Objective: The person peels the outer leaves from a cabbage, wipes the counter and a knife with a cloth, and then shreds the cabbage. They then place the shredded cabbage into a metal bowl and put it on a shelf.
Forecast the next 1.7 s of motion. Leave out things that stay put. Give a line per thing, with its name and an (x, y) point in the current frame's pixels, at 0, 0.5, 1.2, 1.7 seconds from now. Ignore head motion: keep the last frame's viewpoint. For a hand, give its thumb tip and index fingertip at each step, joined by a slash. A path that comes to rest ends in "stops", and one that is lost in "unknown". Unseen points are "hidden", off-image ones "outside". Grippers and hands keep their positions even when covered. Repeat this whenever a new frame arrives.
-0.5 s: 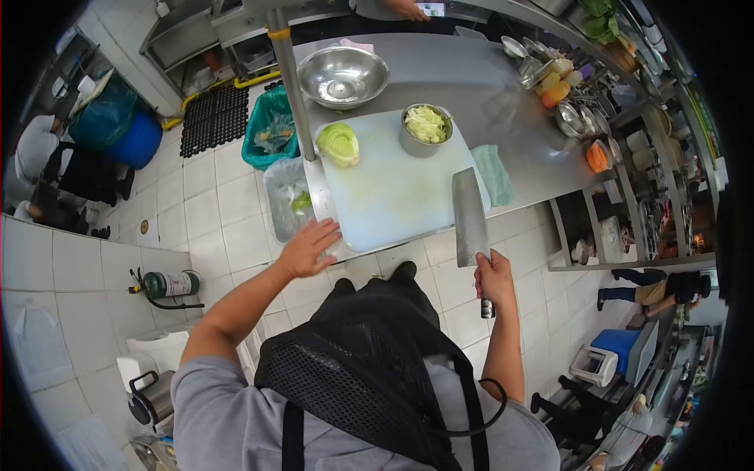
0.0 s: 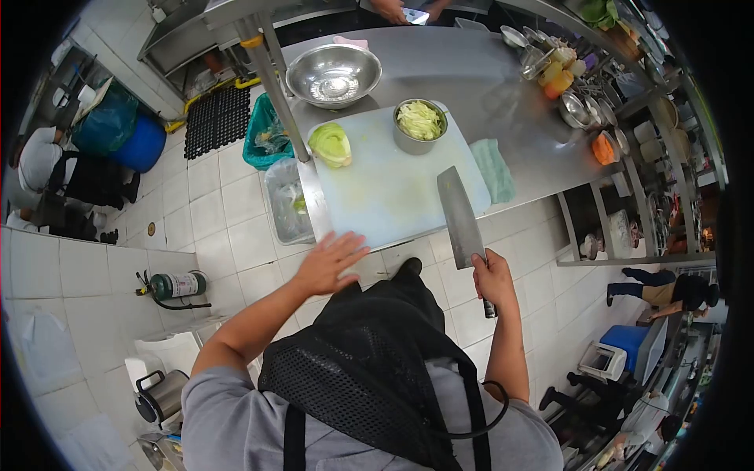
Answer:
steel cleaver with dark handle: (463, 228) (503, 186) (613, 173) (613, 173)
small metal bowl of shredded cabbage: (419, 125) (419, 125) (427, 128) (416, 163)
left hand: (356, 274)/(366, 246) (271, 244)/(257, 226) (323, 216)/(314, 205) (417, 206)/(398, 169)
right hand: (473, 253)/(476, 265) (458, 223)/(464, 218) (442, 143)/(445, 139) (462, 192)/(465, 182)

